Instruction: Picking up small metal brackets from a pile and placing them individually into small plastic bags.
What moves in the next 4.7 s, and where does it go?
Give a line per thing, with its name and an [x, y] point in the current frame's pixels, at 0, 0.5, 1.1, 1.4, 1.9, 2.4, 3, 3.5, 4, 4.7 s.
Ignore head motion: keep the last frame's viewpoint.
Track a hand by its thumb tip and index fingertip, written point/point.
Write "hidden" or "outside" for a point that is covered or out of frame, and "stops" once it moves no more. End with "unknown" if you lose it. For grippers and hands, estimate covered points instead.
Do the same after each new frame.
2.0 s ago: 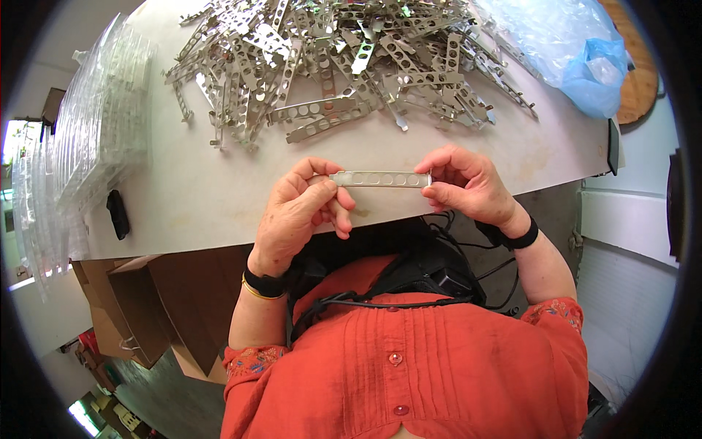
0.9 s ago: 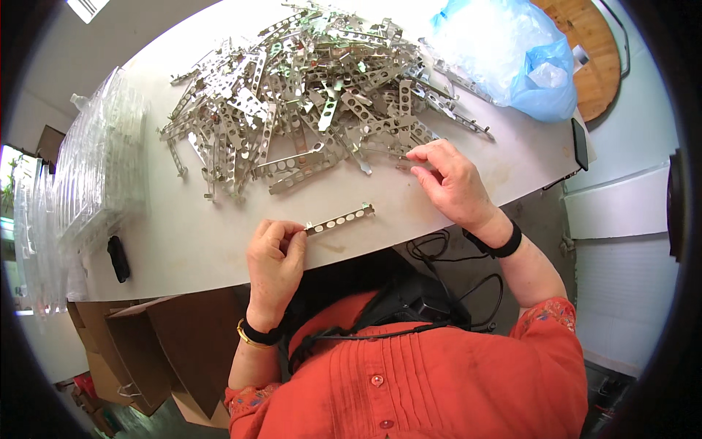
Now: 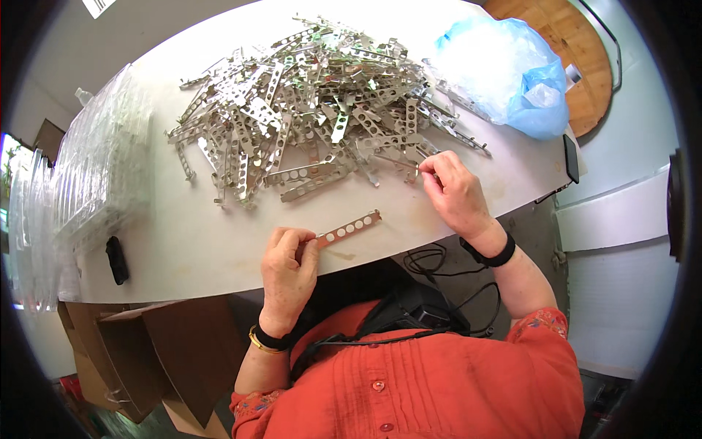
perforated metal bracket: [399, 162] [379, 203] [345, 217] [347, 211] stops
left hand: [315, 241]/[313, 237] [298, 226]/[297, 220] [304, 221]/[307, 211] [304, 223]/[304, 215] [306, 225]/[305, 216] [305, 226]/[305, 216] [301, 220]/[306, 210] stops
right hand: [429, 176]/[428, 169] [416, 205]/[408, 203] [386, 208]/[374, 207] [388, 205]/[372, 192] [388, 206]/[374, 188] [388, 206]/[373, 188] [386, 195]/[381, 202] [388, 188]/[383, 212] stops

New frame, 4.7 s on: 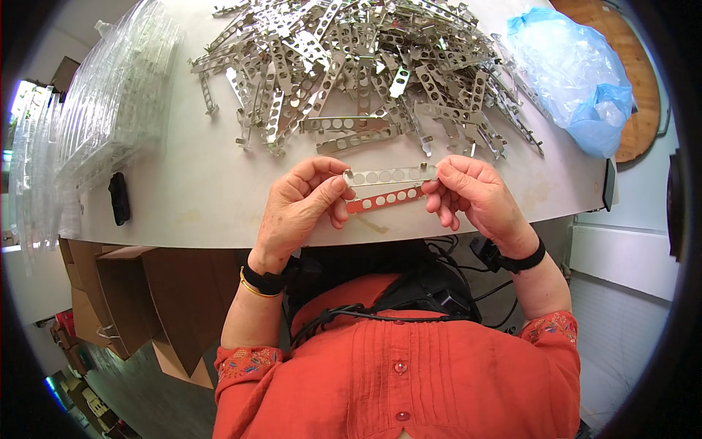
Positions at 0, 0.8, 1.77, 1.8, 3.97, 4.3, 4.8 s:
perforated metal bracket: [382, 200] [382, 200] [407, 197] [407, 201] [400, 192] [405, 192] [388, 193]
perforated metal bracket: [392, 176] [451, 183] [471, 193] [471, 193] [414, 199] [417, 196] [415, 189]
left hand: [339, 179]/[345, 170] [383, 205]/[388, 197] [390, 208]/[390, 194] [388, 208]/[390, 195] [392, 192]/[378, 170] [394, 189]/[408, 181] [383, 175]/[385, 185]
right hand: [446, 163]/[431, 190] [488, 192]/[463, 169] [479, 189]/[468, 194] [479, 188]/[468, 193] [406, 208]/[409, 197] [409, 206]/[409, 194] [415, 190]/[414, 195]

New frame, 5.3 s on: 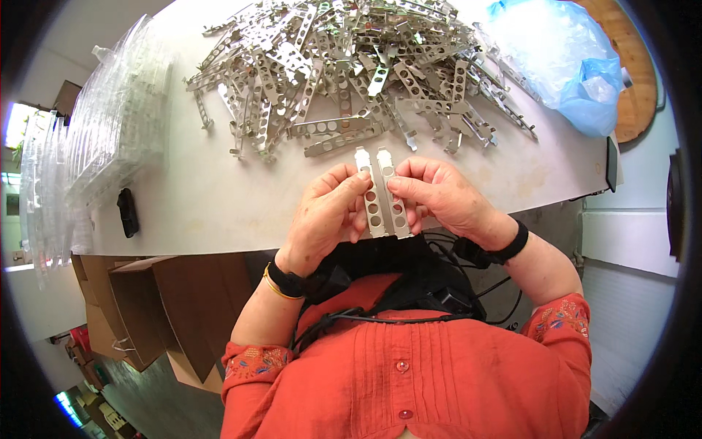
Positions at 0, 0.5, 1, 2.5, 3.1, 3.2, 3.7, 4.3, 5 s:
left hand: [362, 173]/[369, 185] [369, 172]/[374, 188] [369, 174]/[375, 187] [371, 175]/[376, 189] [371, 174]/[376, 189] [369, 175]/[374, 189] [372, 176]/[379, 192] [376, 176]/[382, 192] [371, 172]/[381, 190]

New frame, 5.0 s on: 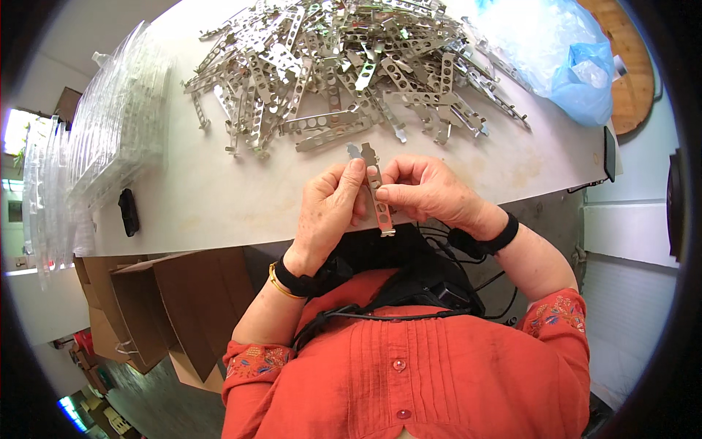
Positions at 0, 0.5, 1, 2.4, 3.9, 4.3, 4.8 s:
perforated metal bracket: [377, 190] [399, 164] [386, 177] [384, 180] [383, 181] [386, 177] [383, 182]
left hand: [361, 165]/[372, 183] [358, 169]/[346, 158] [356, 158]/[362, 171] [361, 157]/[366, 172] [361, 159]/[365, 171] [350, 156]/[351, 168] [349, 155]/[349, 171]
right hand: [382, 189]/[390, 192] [404, 161]/[407, 162] [389, 175]/[393, 174] [386, 178]/[392, 178] [386, 179]/[392, 179] [390, 173]/[394, 174] [389, 178]/[391, 179]

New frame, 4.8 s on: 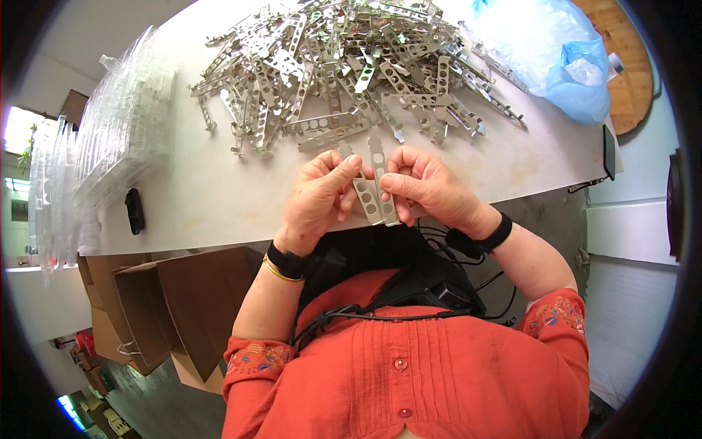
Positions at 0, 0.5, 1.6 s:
left hand: [349, 155]/[349, 170] [356, 160]/[358, 165] [356, 148]/[370, 158]

